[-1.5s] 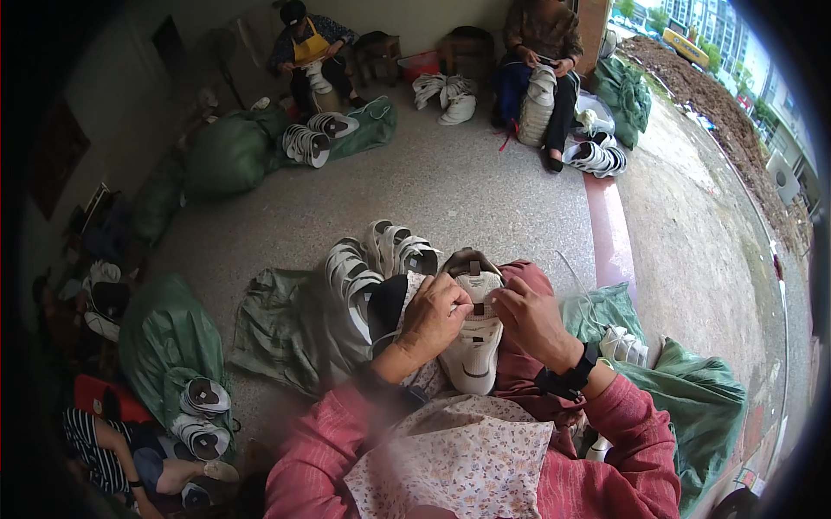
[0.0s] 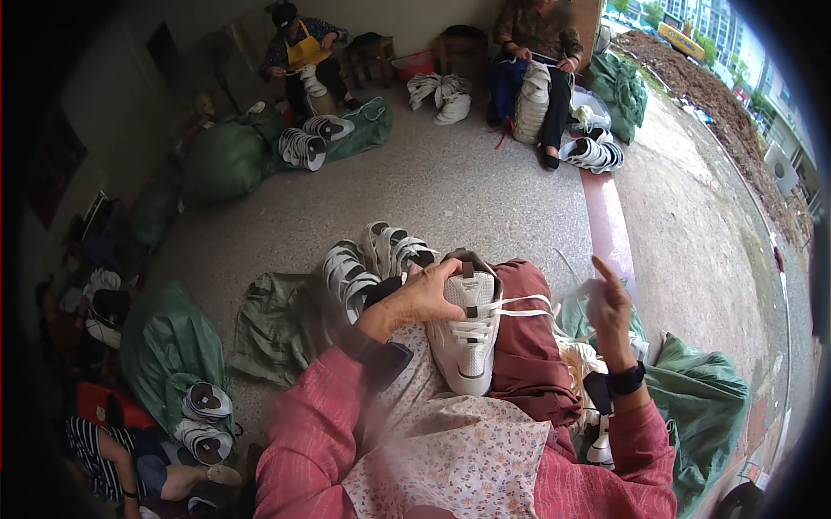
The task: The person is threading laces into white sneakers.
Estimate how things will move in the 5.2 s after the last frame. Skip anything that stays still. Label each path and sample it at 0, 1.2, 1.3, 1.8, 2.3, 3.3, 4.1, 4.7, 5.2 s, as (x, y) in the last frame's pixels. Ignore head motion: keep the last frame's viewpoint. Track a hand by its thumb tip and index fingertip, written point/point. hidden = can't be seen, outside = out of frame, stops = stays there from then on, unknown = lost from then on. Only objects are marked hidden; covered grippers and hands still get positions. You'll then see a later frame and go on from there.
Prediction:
flat white shoelace: (496, 313) (473, 324) (473, 324) (473, 324) (478, 315) (464, 313) (468, 323) (469, 325) (463, 315)
left hand: (464, 318)/(465, 275) (458, 312)/(461, 277) (456, 313)/(459, 274) (457, 314)/(454, 291) (455, 316)/(450, 307) (321, 332)/(313, 322) (454, 322)/(456, 313) (459, 314)/(456, 318) (356, 343)/(359, 349)
right hand: (592, 287)/(594, 259) (486, 316)/(482, 308) (488, 314)/(486, 309) (484, 314)/(484, 310) (500, 314)/(498, 296) (506, 324)/(503, 330) (489, 333)/(485, 316) (485, 317)/(479, 313) (504, 315)/(501, 320)

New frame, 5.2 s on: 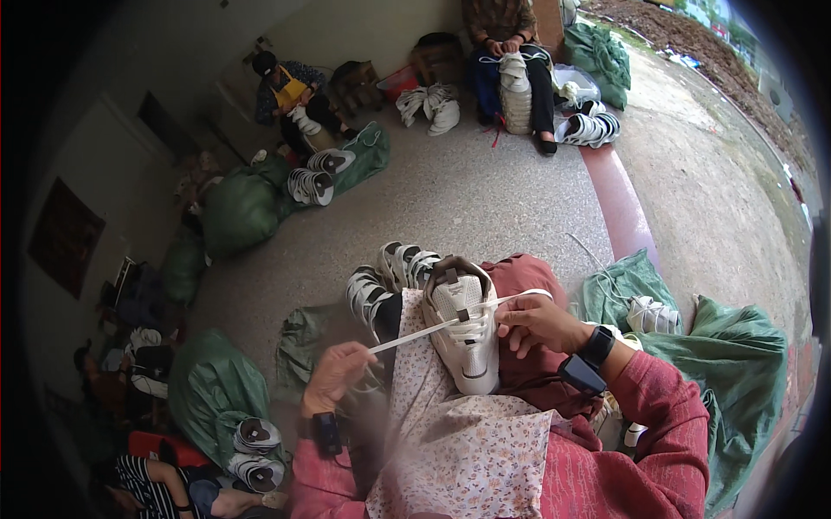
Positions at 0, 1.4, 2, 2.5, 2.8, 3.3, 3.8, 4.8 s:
flat white shoelace: (462, 318) (469, 317) (466, 316) (484, 315) (483, 317) (485, 322) (485, 322) (460, 305)
left hand: (368, 358)/(372, 363) (452, 311)/(441, 314) (354, 360)/(360, 371) (458, 311)/(458, 301) (475, 299)/(473, 293) (482, 310)/(479, 303) (481, 312)/(480, 303) (328, 254)/(325, 254)
right hand: (502, 312)/(501, 317) (502, 273)/(490, 291) (665, 288)/(658, 274) (633, 265)/(626, 259) (512, 292)/(507, 290) (503, 313)/(498, 313) (499, 301)/(496, 289) (495, 304)/(486, 290)

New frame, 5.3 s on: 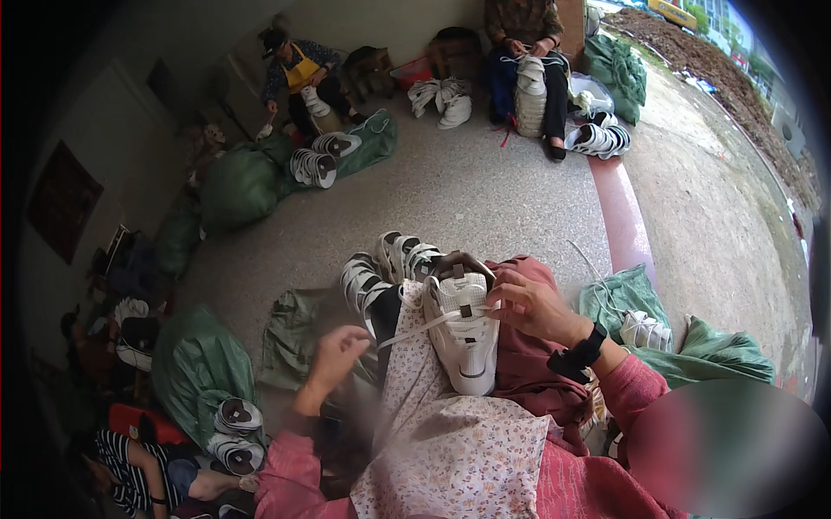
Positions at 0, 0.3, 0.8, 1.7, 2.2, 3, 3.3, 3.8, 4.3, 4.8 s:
flat white shoelace: (461, 317) (464, 320) (462, 317) (469, 319) (465, 323) (462, 324) (462, 324) (460, 325) (471, 318) (483, 306)
left hand: (366, 340)/(364, 329) (397, 352)/(399, 352) (410, 329)/(427, 311) (282, 351)/(294, 342) (443, 323)/(441, 324) (439, 319)/(437, 310) (437, 321)/(443, 295) (442, 325)/(438, 306) (459, 332)/(449, 319) (460, 326)/(463, 308)
right hand: (499, 313)/(494, 302) (496, 309)/(491, 303) (478, 293)/(479, 284) (660, 315)/(656, 308) (479, 325)/(473, 311) (465, 334)/(455, 319) (474, 294)/(472, 289) (470, 292)/(461, 289) (504, 234)/(499, 243) (620, 190)/(614, 190)

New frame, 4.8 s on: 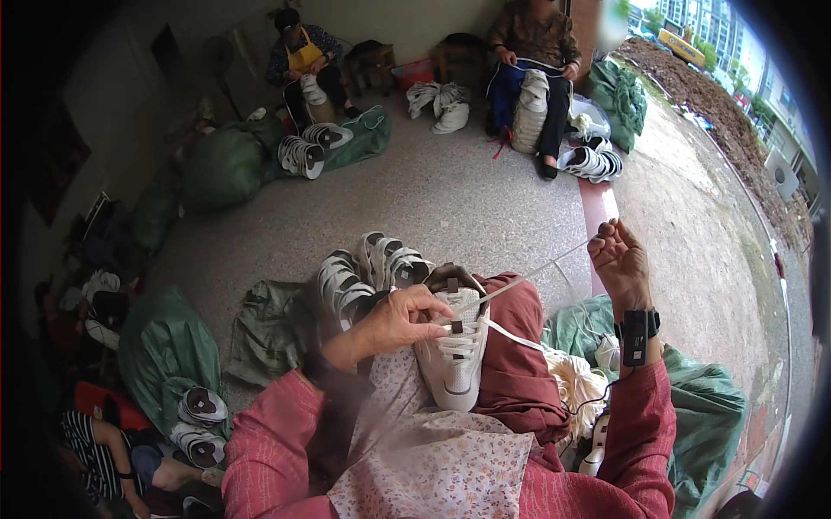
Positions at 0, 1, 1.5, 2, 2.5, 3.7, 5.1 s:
flat white shoelace: (470, 323) (455, 319) (460, 327) (467, 332) (469, 334) (453, 323) (438, 321)
left hand: (445, 342)/(449, 323) (336, 284)/(352, 287) (402, 322)/(402, 315) (473, 311)/(476, 306) (474, 316)/(478, 309) (388, 345)/(383, 343) (297, 287)/(304, 276)
right hand: (617, 219)/(612, 219) (593, 273)/(588, 272) (501, 314)/(494, 314) (495, 313)/(497, 326) (488, 315)/(486, 321) (512, 303)/(499, 296) (455, 317)/(448, 312)

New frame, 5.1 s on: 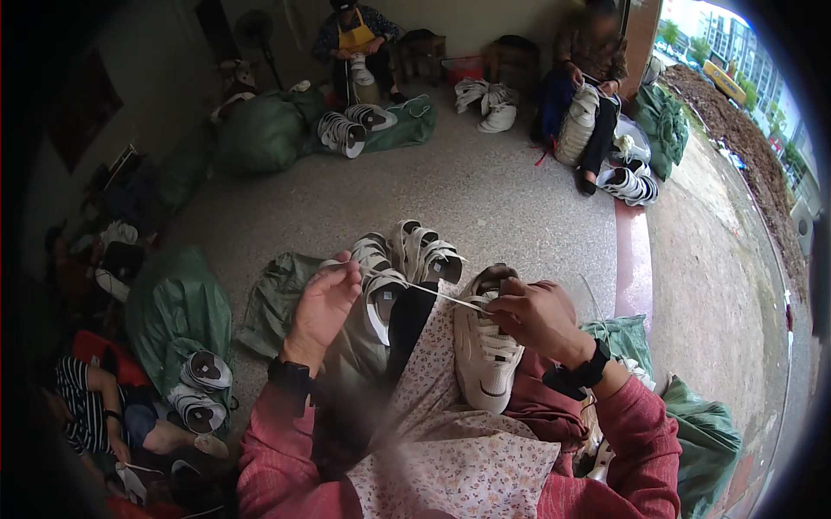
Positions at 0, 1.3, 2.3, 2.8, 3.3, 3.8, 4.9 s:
flat white shoelace: (484, 320) (493, 334) (496, 339) (501, 327) (503, 318) (503, 329) (499, 322)
left hand: (340, 265)/(349, 255) (464, 314)/(457, 320) (475, 317)/(468, 306) (481, 318)/(477, 314) (478, 329)/(478, 326) (476, 329)/(482, 321) (476, 342)/(462, 332)
right hand: (501, 318)/(495, 312) (484, 317)/(480, 311) (486, 313)/(487, 308) (537, 287)/(542, 287) (600, 268)/(606, 269) (533, 321)/(531, 315) (524, 324)/(532, 317)

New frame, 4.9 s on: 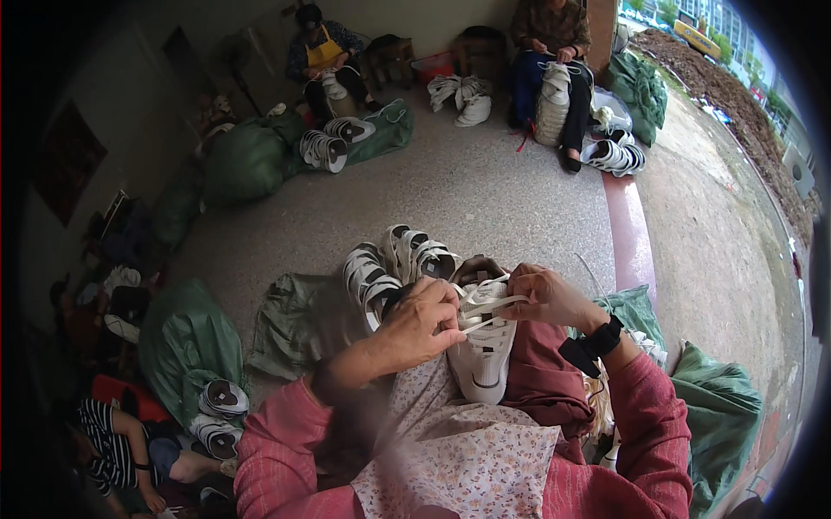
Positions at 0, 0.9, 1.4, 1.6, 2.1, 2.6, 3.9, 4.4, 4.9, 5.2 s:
white sneaker upper with brown collar: (482, 332) (479, 333) (482, 336) (476, 333) (481, 333) (395, 273) (438, 340) hidden hidden hidden
flat white shoelace: (482, 315) (484, 317) (487, 319) (484, 314) (486, 320) (388, 241) (420, 327) hidden hidden hidden
white unlaced sneaker upper: hidden hidden hidden hidden hidden (473, 336) (591, 270) (485, 315) (481, 337) (480, 337)
left hand: (460, 338)/(445, 329) (472, 302)/(473, 290) (479, 298)/(486, 273) (484, 250)/(481, 233) (491, 298)/(481, 287) (350, 228)/(356, 221) (420, 306)/(415, 283) (444, 273)/(447, 260) (477, 282)/(470, 263) (482, 311)/(466, 270)
right hand: (508, 313)/(517, 305) (519, 277)/(507, 280) (519, 274)/(507, 284) (518, 269)/(506, 287) (518, 262)/(501, 278) (504, 274)/(498, 296) (596, 239)/(590, 240) (525, 255)/(522, 265) (491, 279)/(484, 271) (502, 277)/(496, 263)

